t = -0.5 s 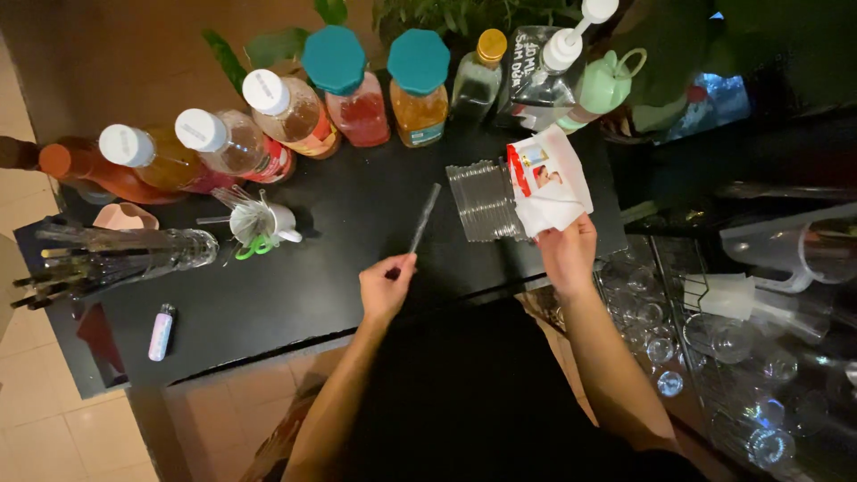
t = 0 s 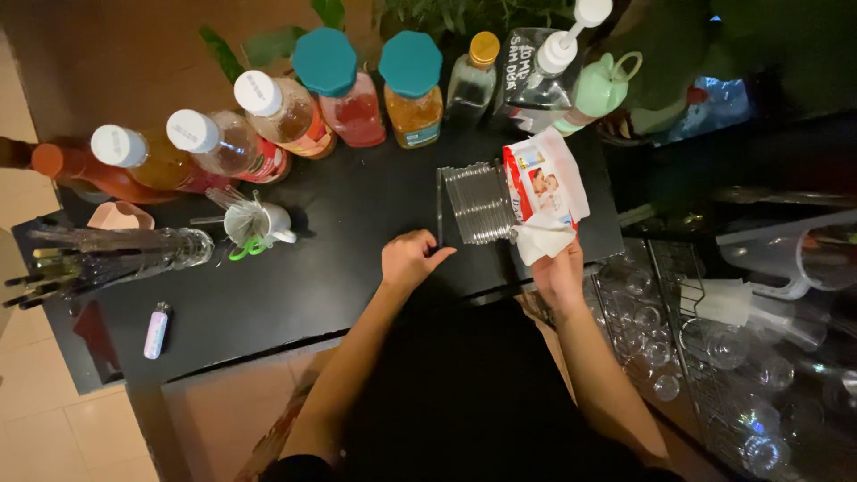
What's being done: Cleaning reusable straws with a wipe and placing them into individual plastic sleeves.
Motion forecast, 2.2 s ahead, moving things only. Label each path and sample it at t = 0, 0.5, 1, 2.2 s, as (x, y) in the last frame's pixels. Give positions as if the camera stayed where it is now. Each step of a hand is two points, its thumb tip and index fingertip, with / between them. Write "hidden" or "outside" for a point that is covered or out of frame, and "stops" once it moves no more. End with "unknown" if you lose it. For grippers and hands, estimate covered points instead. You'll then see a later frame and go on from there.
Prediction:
clear reusable straw: (439, 210) (426, 195) stops
white wet wipe: (542, 242) (446, 230) (389, 240) (322, 272)
clear reusable straw: hidden hidden (172, 208) (288, 272)
left hand: (451, 249)/(429, 249) (309, 248)/(309, 242) (182, 221)/(166, 212) (264, 267)/(265, 265)
right hand: (550, 234)/(546, 221) (458, 227)/(447, 221) (403, 231)/(387, 222) (324, 262)/(315, 264)

